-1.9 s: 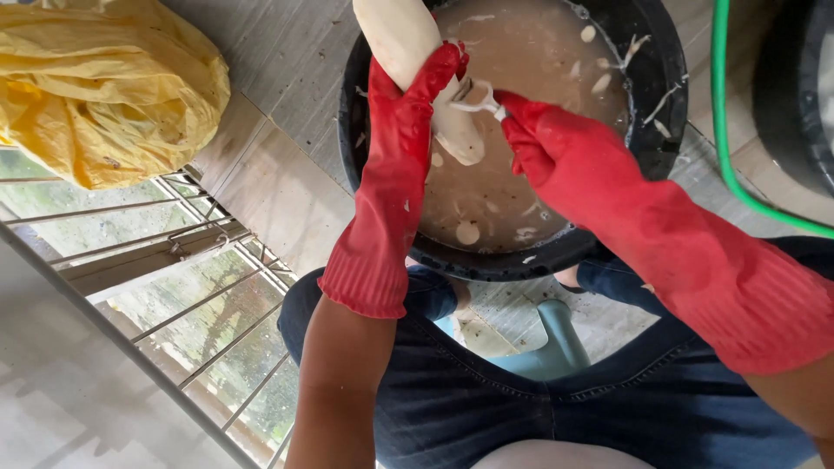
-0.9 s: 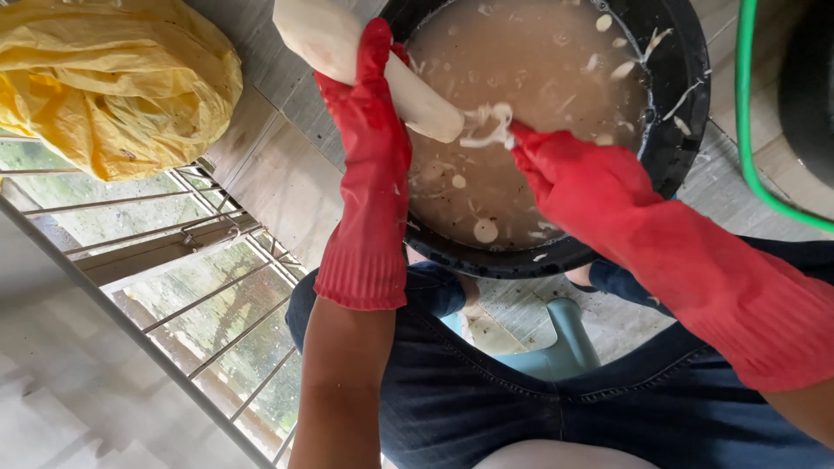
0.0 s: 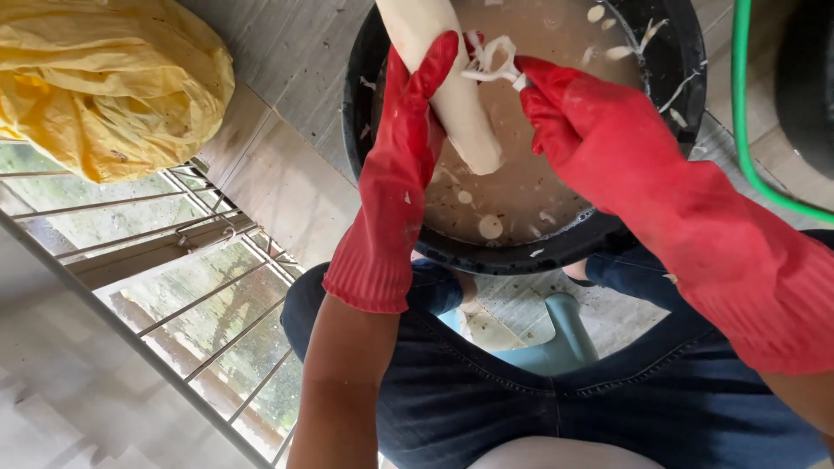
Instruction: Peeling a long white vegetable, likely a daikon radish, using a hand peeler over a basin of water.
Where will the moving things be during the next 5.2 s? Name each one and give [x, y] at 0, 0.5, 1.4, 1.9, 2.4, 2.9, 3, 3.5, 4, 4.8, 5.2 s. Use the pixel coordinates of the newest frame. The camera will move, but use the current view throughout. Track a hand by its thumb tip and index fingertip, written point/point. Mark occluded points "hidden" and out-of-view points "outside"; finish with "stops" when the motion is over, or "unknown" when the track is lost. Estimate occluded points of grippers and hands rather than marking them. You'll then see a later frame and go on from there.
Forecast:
long white root vegetable: [440, 72] [375, 61] [464, 79] [422, 83] [406, 71] [417, 70] [397, 65] [424, 77] [493, 92] [471, 90] [494, 111]
white hand peeler: [502, 70] [479, 165] [513, 61] [510, 102] [482, 144] [475, 119] [476, 141] [507, 83] [575, 21] [522, 77] [560, 28]
left hand: [448, 43]/[429, 11] [338, 24]/[362, 3] [443, 43]/[423, 32] [396, 31]/[426, 41] [395, 26]/[406, 29] [414, 24]/[396, 17] [398, 21]/[382, 14] [408, 23]/[428, 22] [530, 98]/[475, 12] [510, 96]/[452, 24] [510, 75]/[500, 45]
right hand: [540, 110]/[524, 61] [522, 179]/[503, 147] [541, 102]/[535, 70] [542, 135]/[524, 104] [528, 177]/[502, 143] [512, 167]/[505, 151] [520, 184]/[517, 187] [545, 128]/[528, 82] [596, 68]/[595, 18] [562, 101]/[540, 72] [583, 72]/[574, 40]

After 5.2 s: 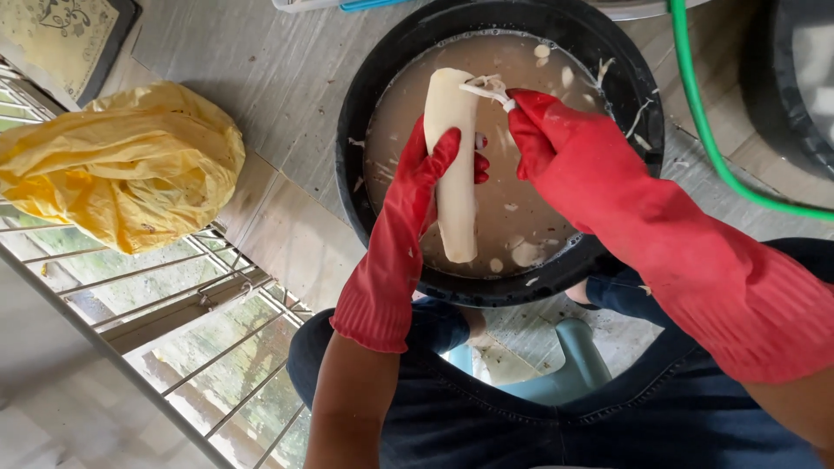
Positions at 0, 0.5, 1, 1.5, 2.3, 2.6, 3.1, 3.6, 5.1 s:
long white root vegetable: [453, 163] [412, 144] [397, 149] [349, 136] [403, 143] [355, 141] [374, 143] [411, 162] [410, 158]
white hand peeler: [494, 92] [466, 140] [444, 187] [458, 178] [443, 167] [449, 211] [446, 194] [465, 136] [452, 186]
left hand: [457, 135]/[455, 106] [381, 116]/[397, 105] [371, 106]/[368, 88] [313, 101]/[309, 86] [370, 107]/[379, 87] [307, 112]/[329, 89] [338, 100]/[342, 87] [380, 108]/[400, 101] [382, 103]/[403, 100]
right hand: [517, 127]/[511, 99] [502, 178]/[487, 137] [479, 219]/[462, 188] [486, 208]/[471, 182] [481, 184]/[464, 162] [500, 236]/[470, 205] [491, 226]/[463, 194] [500, 168]/[482, 136] [489, 221]/[469, 198]

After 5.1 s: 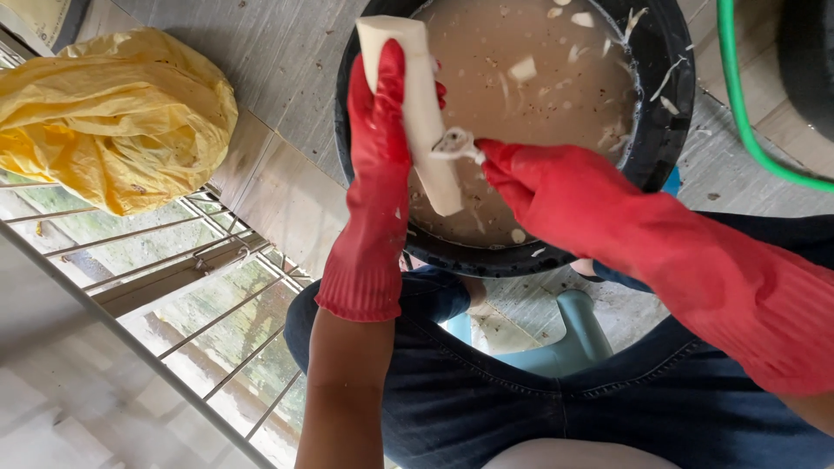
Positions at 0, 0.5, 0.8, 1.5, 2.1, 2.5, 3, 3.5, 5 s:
long white root vegetable: [414, 115] [349, 100] [362, 97] [403, 110] [323, 104] [348, 105] [319, 107] [389, 107] [350, 104]
white hand peeler: [461, 147] [462, 137] [455, 175] [471, 131] [469, 182] [453, 147] [477, 157] [504, 189] [456, 162]
left hand: [385, 48]/[407, 47] [286, 50]/[330, 34] [300, 47]/[339, 33] [388, 54]/[385, 37] [273, 60]/[280, 47] [286, 59]/[289, 25] [249, 68]/[266, 32] [340, 72]/[351, 8] [306, 55]/[308, 51]
right hand: [501, 188]/[479, 161] [506, 160]/[486, 123] [496, 194]/[493, 199] [505, 152]/[486, 125] [515, 209]/[487, 173] [504, 185]/[476, 137] [515, 188]/[489, 149] [489, 157]/[456, 186] [503, 186]/[480, 149]

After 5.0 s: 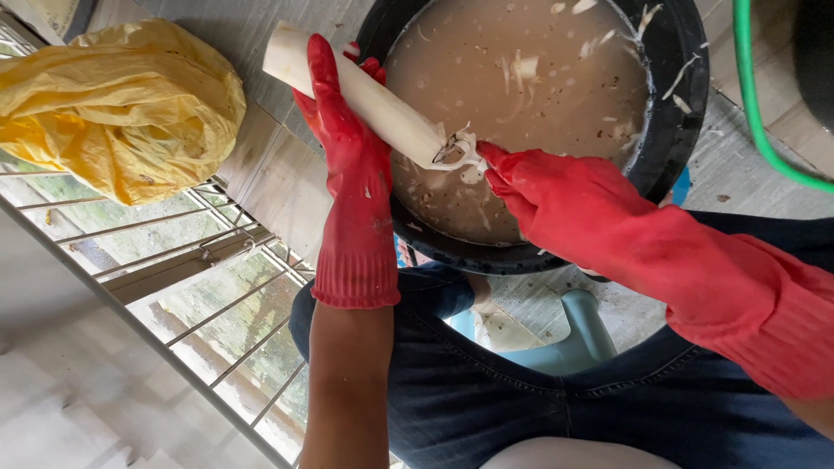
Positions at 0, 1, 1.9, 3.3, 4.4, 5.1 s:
long white root vegetable: [358, 95] [362, 92] [349, 94] [405, 92] [323, 87] [355, 102]
white hand peeler: [465, 155] [475, 164] [473, 180] [469, 143] [466, 172] [478, 108]
left hand: [316, 44]/[317, 41] [341, 42]/[308, 52] [300, 54]/[308, 34] [406, 63]/[393, 21] [277, 56]/[294, 23] [315, 69]/[330, 62]
right hand: [512, 180]/[489, 142] [531, 165]/[499, 151] [512, 200]/[489, 164] [514, 161]/[490, 144] [513, 195]/[483, 172] [513, 159]/[494, 108]

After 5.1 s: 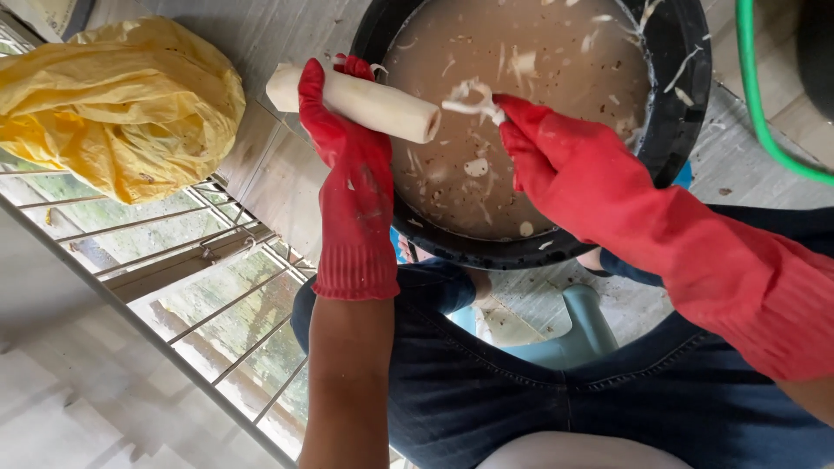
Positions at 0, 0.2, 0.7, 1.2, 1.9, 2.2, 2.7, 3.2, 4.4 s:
long white root vegetable: [356, 100] [371, 97] [376, 94] [377, 94] [334, 73] [367, 78] [374, 66] [370, 64] [450, 85]
white hand peeler: [480, 104] [457, 108] [462, 125] [461, 127] [488, 138] [474, 94] [488, 86] [487, 83] [544, 39]
left hand: [317, 67]/[331, 60] [343, 58]/[356, 54] [367, 56]/[381, 64] [364, 58]/[376, 66] [309, 40]/[333, 38] [339, 39]/[359, 35] [345, 37]/[371, 33] [340, 32]/[362, 26] [495, 105]/[446, 35]
right hand: [515, 155]/[495, 105] [492, 148]/[479, 102] [498, 150]/[477, 107] [519, 145]/[492, 125] [518, 174]/[516, 158] [512, 149]/[503, 91] [510, 142]/[508, 85] [510, 129]/[505, 83] [593, 90]/[567, 27]

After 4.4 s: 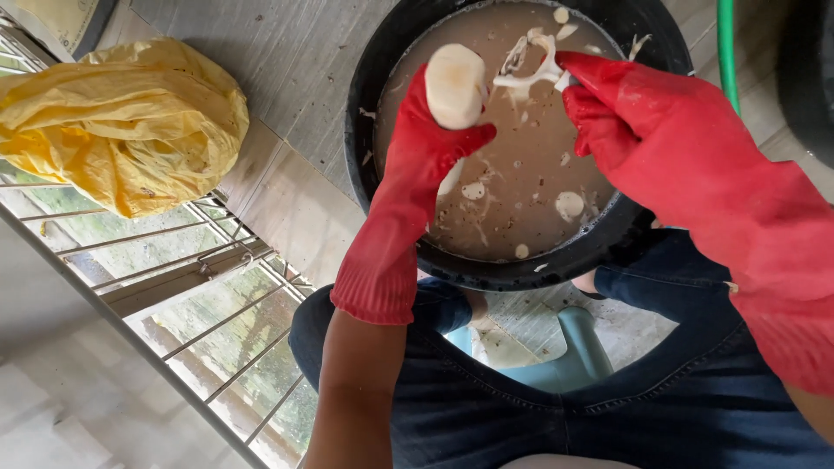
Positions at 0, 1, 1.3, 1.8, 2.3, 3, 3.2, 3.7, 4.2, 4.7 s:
long white root vegetable: [451, 111] [447, 128] [439, 130] [439, 137] [450, 133] [440, 145] [441, 149] [459, 129] [454, 113] [499, 163]
white hand peeler: [541, 72] [520, 89] [507, 116] [505, 125] [513, 95] [510, 127] [534, 132] [531, 123] [529, 113] [580, 103]
left hand: [494, 131]/[448, 64] [477, 138]/[474, 61] [465, 142]/[468, 67] [463, 149]/[468, 73] [477, 141]/[473, 71] [469, 133]/[423, 92] [463, 141]/[428, 106] [469, 158]/[446, 128] [474, 127]/[473, 105] [524, 205]/[515, 151]
right hand: [588, 120]/[563, 62] [545, 114]/[536, 94] [531, 137]/[512, 159] [526, 162]/[520, 133] [539, 127]/[525, 105] [533, 129]/[533, 130] [545, 140]/[555, 141] [537, 181]/[549, 165] [547, 136]/[547, 130] [612, 140]/[595, 108]

